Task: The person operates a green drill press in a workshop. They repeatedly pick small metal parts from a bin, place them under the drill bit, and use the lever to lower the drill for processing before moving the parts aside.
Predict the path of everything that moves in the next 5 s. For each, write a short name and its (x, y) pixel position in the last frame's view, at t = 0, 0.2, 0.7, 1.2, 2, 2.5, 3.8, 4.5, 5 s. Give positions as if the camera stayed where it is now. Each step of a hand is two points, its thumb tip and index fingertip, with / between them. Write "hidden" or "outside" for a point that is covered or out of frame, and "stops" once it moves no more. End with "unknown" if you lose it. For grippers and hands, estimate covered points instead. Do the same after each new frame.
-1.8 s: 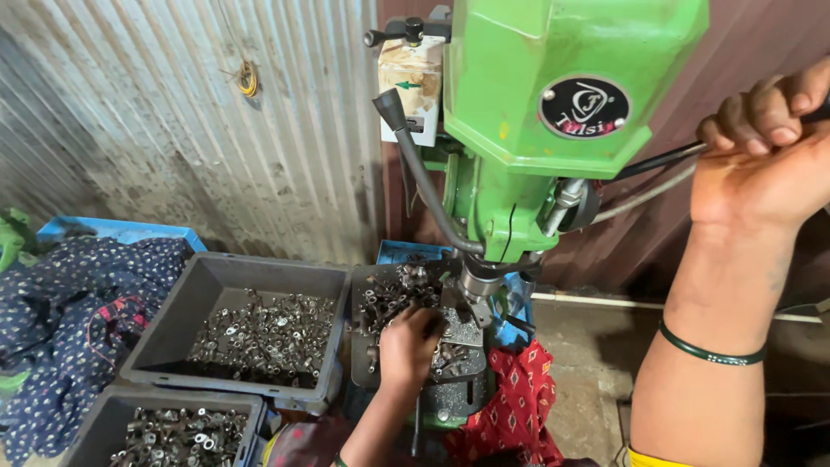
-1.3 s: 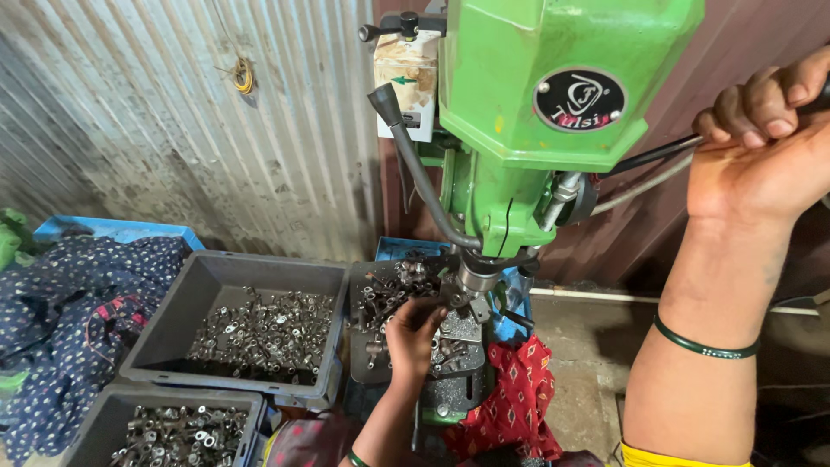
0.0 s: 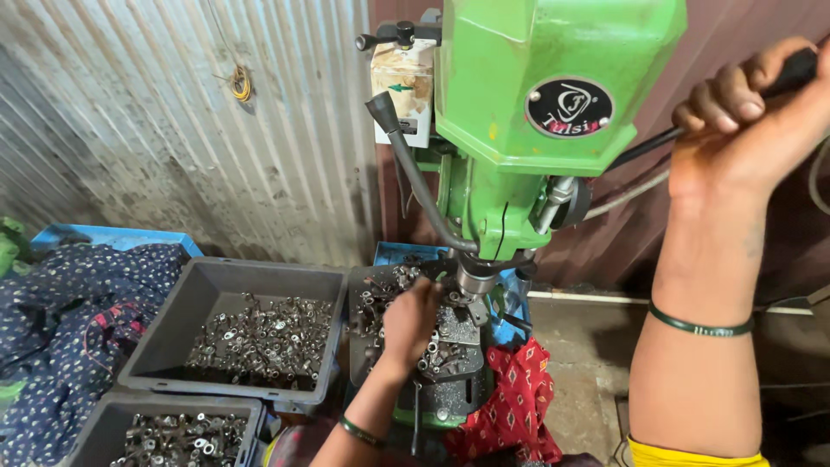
black drill press feed lever: (680, 131) (679, 136) (676, 140) (664, 261) (667, 196) (669, 156) (651, 264) (661, 230) (680, 155)
small metal part: hidden hidden (460, 304) (459, 310) (352, 298) hidden hidden hidden hidden
left hand: (439, 282)/(435, 287) (449, 290)/(444, 301) (459, 308)/(455, 295) (449, 300)/(449, 290) (359, 304)/(356, 284) (348, 331)/(339, 308) (436, 308)/(436, 297) (432, 305)/(431, 303) (426, 319)/(422, 310)
right hand: outside/(762, 116) outside/(765, 123) (822, 88)/(755, 131) (762, 300)/(719, 315) unknown

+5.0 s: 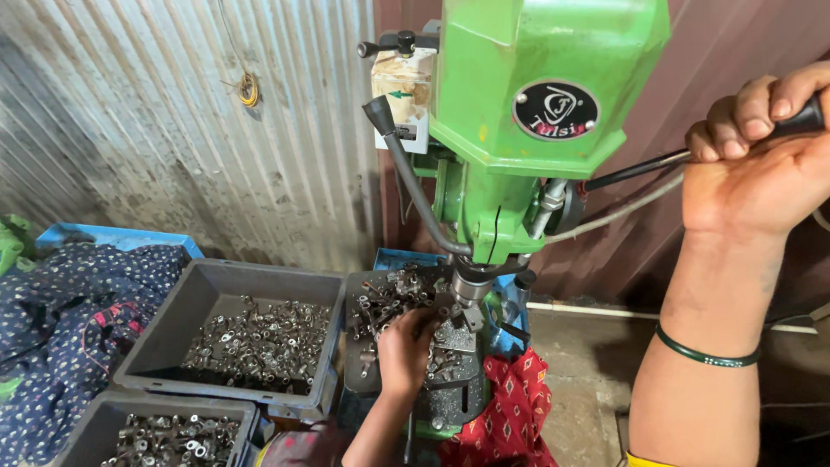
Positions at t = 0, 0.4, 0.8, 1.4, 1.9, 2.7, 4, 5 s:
black drill press feed lever: (685, 156) (685, 161) (676, 242) (664, 279) (673, 143) (668, 147) (669, 148) (672, 194)
left hand: (434, 321)/(429, 312) (442, 325)/(437, 315) (440, 310)/(441, 295) (437, 311)/(433, 293) (425, 293)/(423, 298) (421, 328)/(424, 315) (394, 308)/(390, 297) (428, 314)/(424, 304)
right hand: (824, 105)/(769, 151) (816, 124)/(761, 164) (801, 275)/(743, 286) (780, 352)/(722, 347) outside/(759, 141) outside/(750, 128) (828, 115)/(743, 135) (819, 210)/(747, 226)

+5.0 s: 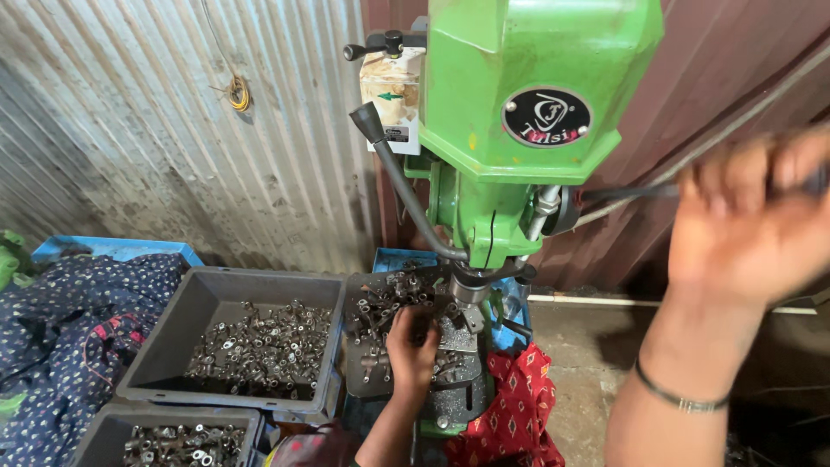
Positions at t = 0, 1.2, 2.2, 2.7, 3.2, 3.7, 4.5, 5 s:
black drill press feed lever: (677, 191) (681, 169) (663, 272) (674, 158) (669, 161) (668, 161) (648, 262) (664, 137)
left hand: (435, 320)/(430, 310) (438, 325)/(432, 314) (439, 313)/(422, 285) (400, 310)/(391, 291) (438, 360)/(415, 354) (440, 322)/(435, 310) (428, 310)/(409, 286) (433, 301)/(427, 306)
right hand: outside/(756, 220) outside/(759, 170) (795, 345)/(724, 336) (795, 86)/(784, 159) (778, 91)/(773, 146) (829, 82)/(777, 148) (780, 328)/(719, 329) outside/(766, 121)

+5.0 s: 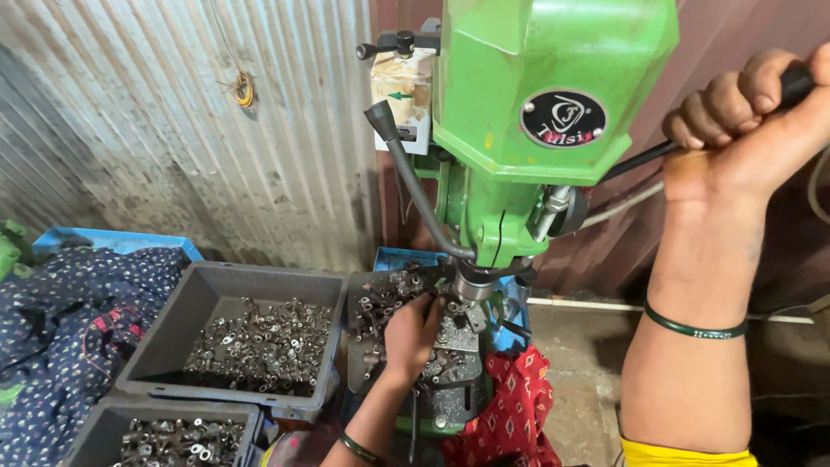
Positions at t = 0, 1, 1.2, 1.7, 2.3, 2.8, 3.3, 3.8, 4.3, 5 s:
black drill press feed lever: (672, 145) (653, 263) (653, 266) (668, 230) (651, 266) (670, 155) (671, 156) (673, 156) (651, 263) (669, 200)
left hand: (439, 301)/(432, 306) (445, 312)/(444, 301) (447, 314)/(444, 304) (449, 317)/(445, 307) (447, 313)/(444, 304) (392, 307)/(391, 292) (377, 298)/(364, 295) (449, 316)/(440, 304) (452, 309)/(438, 296) (422, 298)/(410, 283)
right hand: outside/(771, 133) (794, 324)/(726, 330) (780, 331)/(724, 334) (816, 233)/(750, 258) (784, 330)/(715, 330) (772, 83)/(768, 140) (775, 88)/(760, 143) outside/(764, 147) (823, 313)/(731, 313) outside/(757, 219)

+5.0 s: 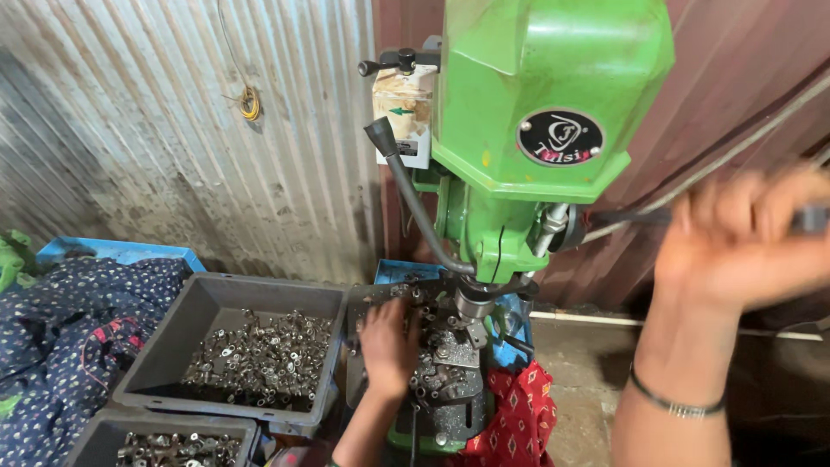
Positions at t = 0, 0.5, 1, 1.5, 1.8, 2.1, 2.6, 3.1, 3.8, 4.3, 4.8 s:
black drill press feed lever: (672, 217) (671, 174) (673, 175) (669, 177) (669, 176) (653, 283) (654, 277) (667, 181) (668, 182) (668, 184) (652, 284)
small metal part: hidden hidden hidden (440, 328) (457, 327) (458, 331) (456, 328) hidden hidden hidden hidden
small metal part: hidden hidden hidden hidden hidden hidden hidden hidden (431, 331) (456, 331) (460, 334)
left hand: (421, 312)/(409, 298) (441, 329)/(441, 332) (435, 320)/(435, 324) (432, 337)/(430, 325) (448, 333)/(448, 319) (441, 330)/(446, 314) (444, 328)/(446, 317) (344, 318)/(319, 299) (425, 342)/(417, 319) (450, 338)/(445, 318) (451, 331)/(447, 313)
right hand: outside/(763, 238) outside/(757, 170) outside/(762, 170) outside/(764, 161) outside/(761, 174) (801, 341)/(726, 343) (809, 335)/(730, 330) (768, 120)/(751, 176) outside/(764, 175) outside/(771, 163) (820, 335)/(735, 337)

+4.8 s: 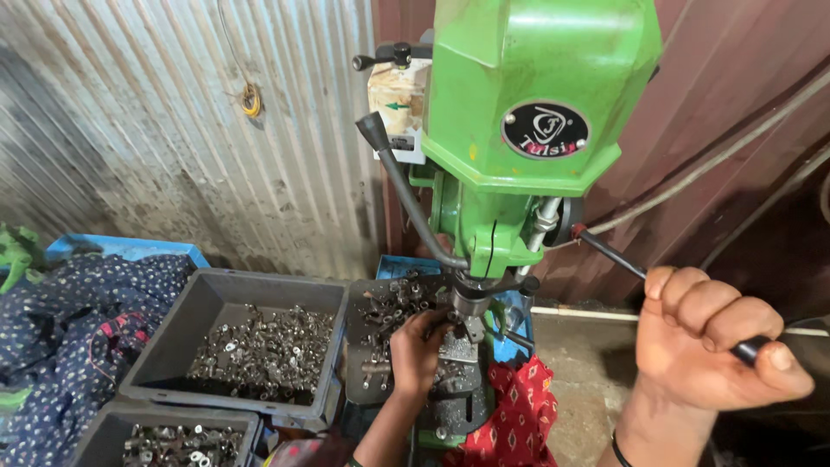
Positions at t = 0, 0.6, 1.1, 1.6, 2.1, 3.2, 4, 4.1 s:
black drill press feed lever: (646, 276) (653, 268) (660, 154) (666, 186) (659, 224) (641, 277) (663, 219) (662, 217)
left hand: (449, 325)/(445, 308) (443, 321)/(442, 312) (437, 331)/(430, 320) (445, 325)/(441, 310) (443, 319)/(439, 306) (440, 333)/(440, 310) (433, 324)/(423, 301) (438, 322)/(431, 302)
right hand: (813, 326)/(729, 329) outside/(732, 311) outside/(752, 124) outside/(761, 181) outside/(742, 263) (767, 351)/(709, 341) (822, 206)/(750, 247) (815, 234)/(747, 267)

